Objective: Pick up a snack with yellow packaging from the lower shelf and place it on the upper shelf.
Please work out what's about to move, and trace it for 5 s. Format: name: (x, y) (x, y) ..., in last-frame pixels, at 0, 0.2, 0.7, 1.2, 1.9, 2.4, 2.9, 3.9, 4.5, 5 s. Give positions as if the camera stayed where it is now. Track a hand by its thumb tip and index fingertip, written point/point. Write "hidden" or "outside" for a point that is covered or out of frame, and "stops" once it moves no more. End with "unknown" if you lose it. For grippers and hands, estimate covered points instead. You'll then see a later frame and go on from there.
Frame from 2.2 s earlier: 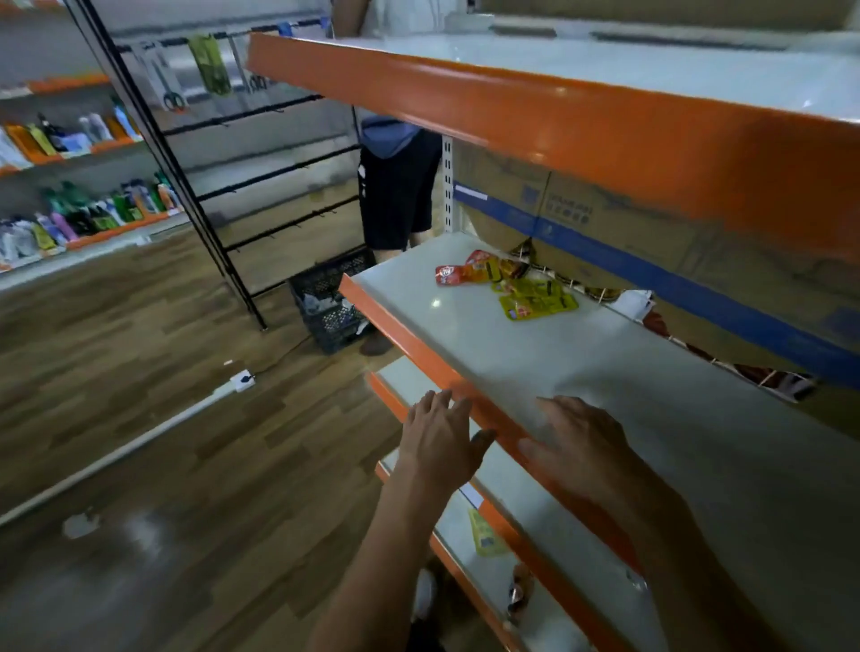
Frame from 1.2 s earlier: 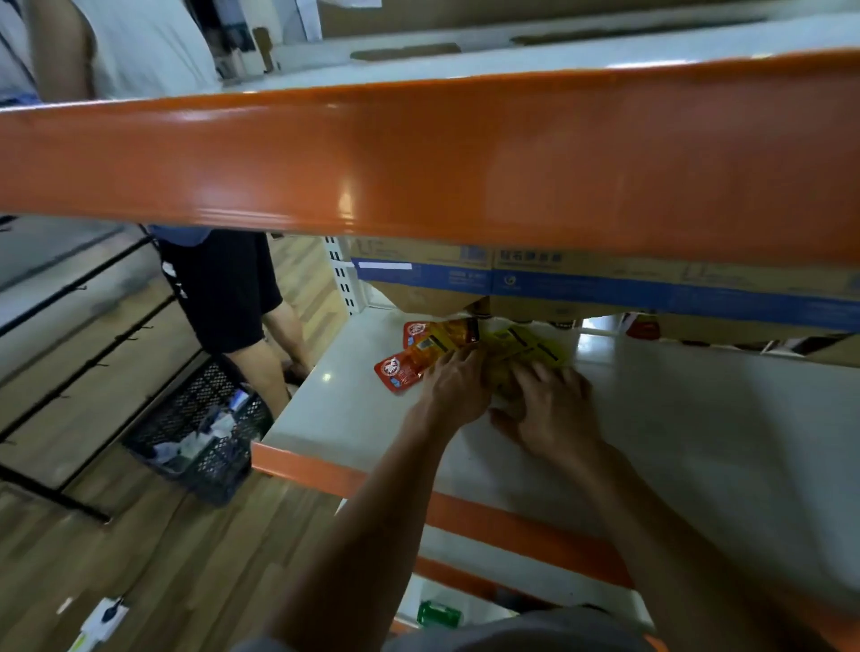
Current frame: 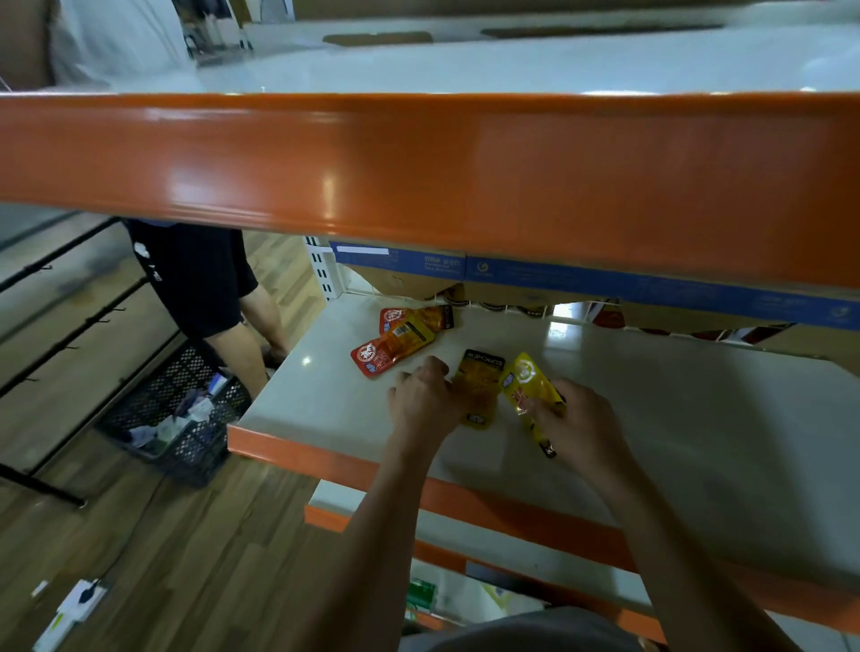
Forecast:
yellow snack packet: (476, 386) (483, 385) (510, 380) (604, 443) outside outside outside outside outside outside
yellow snack packet: (535, 399) (558, 412) (620, 434) (732, 510) outside hidden outside outside outside outside
left hand: (462, 382)/(445, 370) (470, 396)/(456, 379) (508, 392)/(501, 374) (593, 442)/(593, 418) outside outside outside outside outside outside
right hand: (529, 397)/(540, 406) (548, 406)/(554, 419) (612, 424)/(611, 426) (735, 501)/(723, 499) outside unknown

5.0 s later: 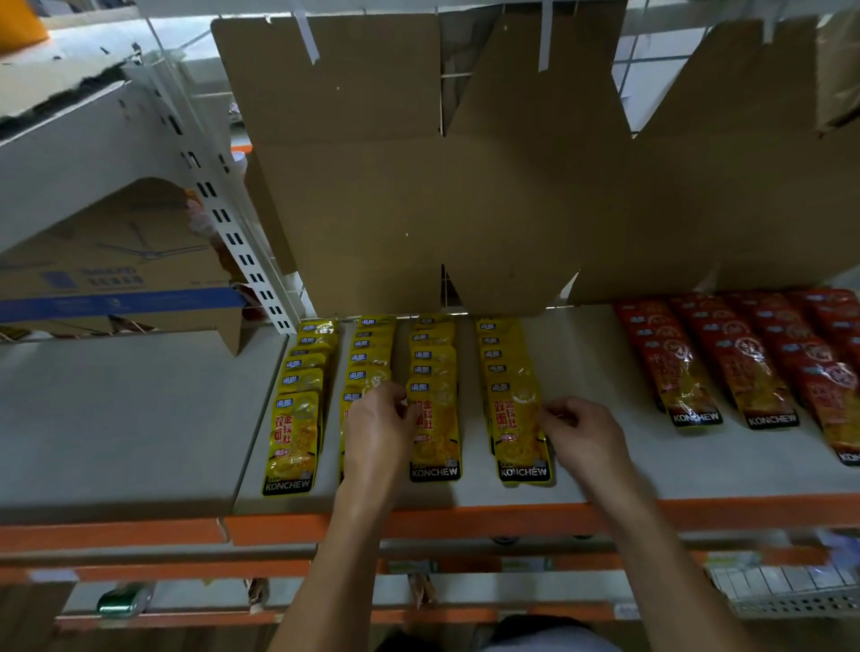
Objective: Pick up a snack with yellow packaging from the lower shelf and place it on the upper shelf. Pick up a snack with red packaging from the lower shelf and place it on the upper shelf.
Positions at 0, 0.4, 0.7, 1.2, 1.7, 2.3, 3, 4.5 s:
left hand: (416, 401)/(408, 391) (417, 399)/(408, 391) (416, 403)/(409, 392) (412, 406)/(405, 390) (346, 429)/(338, 423) (36, 567)/(42, 562) outside outside
right hand: (536, 405)/(533, 412) (536, 408)/(533, 415) (536, 407)/(535, 414) (540, 406)/(540, 407) (406, 444)/(418, 398) (111, 570)/(159, 499) outside outside

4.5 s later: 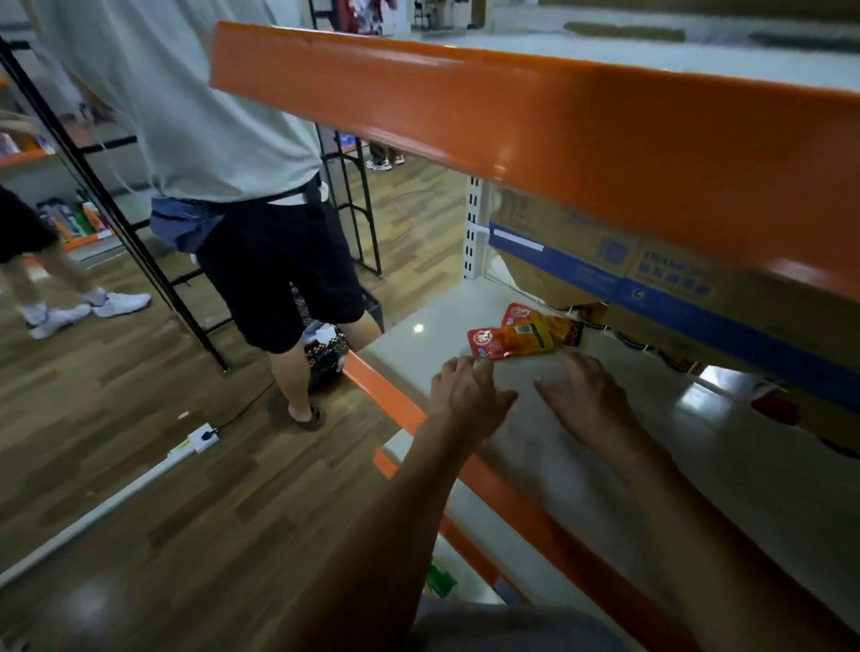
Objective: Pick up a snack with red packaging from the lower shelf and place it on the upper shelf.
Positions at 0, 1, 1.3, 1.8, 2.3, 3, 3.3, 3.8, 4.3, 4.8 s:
red snack packet: (511, 340) (500, 346) (477, 374) (476, 377) (482, 368) (582, 435) (719, 570) outside hidden hidden
red snack packet: (543, 323) (548, 336) (547, 355) (545, 367) (555, 414) (686, 515) outside outside hidden hidden
left hand: (514, 392)/(489, 370) (486, 345)/(485, 334) (461, 357)/(481, 345) (479, 372)/(452, 331) (479, 369)/(469, 327) (579, 431)/(595, 419) (721, 568)/(744, 551) outside unknown
right hand: (537, 377)/(561, 352) (540, 338)/(560, 352) (531, 357)/(563, 355) (517, 369)/(570, 360) (515, 416)/(588, 392) (695, 486)/(696, 488) outside unknown

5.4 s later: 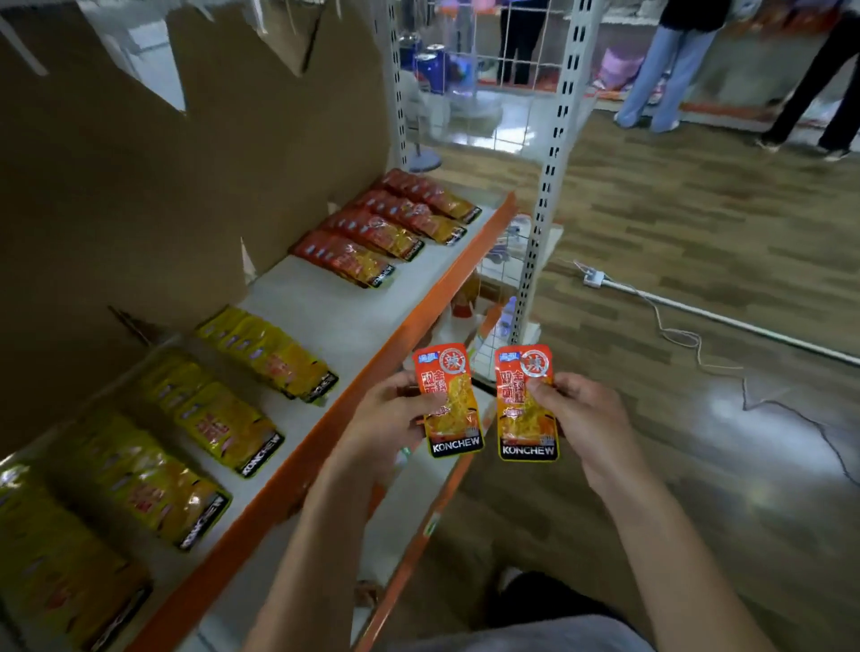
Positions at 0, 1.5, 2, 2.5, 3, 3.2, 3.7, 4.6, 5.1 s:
red snack packet: (449, 399) (371, 252) (378, 264) (376, 268) stops
red snack packet: (525, 402) (415, 229) (411, 236) (407, 240) (408, 239) (408, 239) (409, 239) (401, 238) (402, 235)
left hand: (447, 401)/(443, 386) (367, 246)/(357, 248) (367, 261)/(358, 266) (364, 265)/(356, 270) stops
right hand: (527, 380)/(525, 385) (414, 209)/(413, 212) (406, 215)/(403, 221) (403, 218)/(400, 222) (402, 217)/(400, 216) (402, 219)/(401, 217) (401, 219)/(402, 216) (397, 253)/(398, 220) (397, 249)/(400, 218)

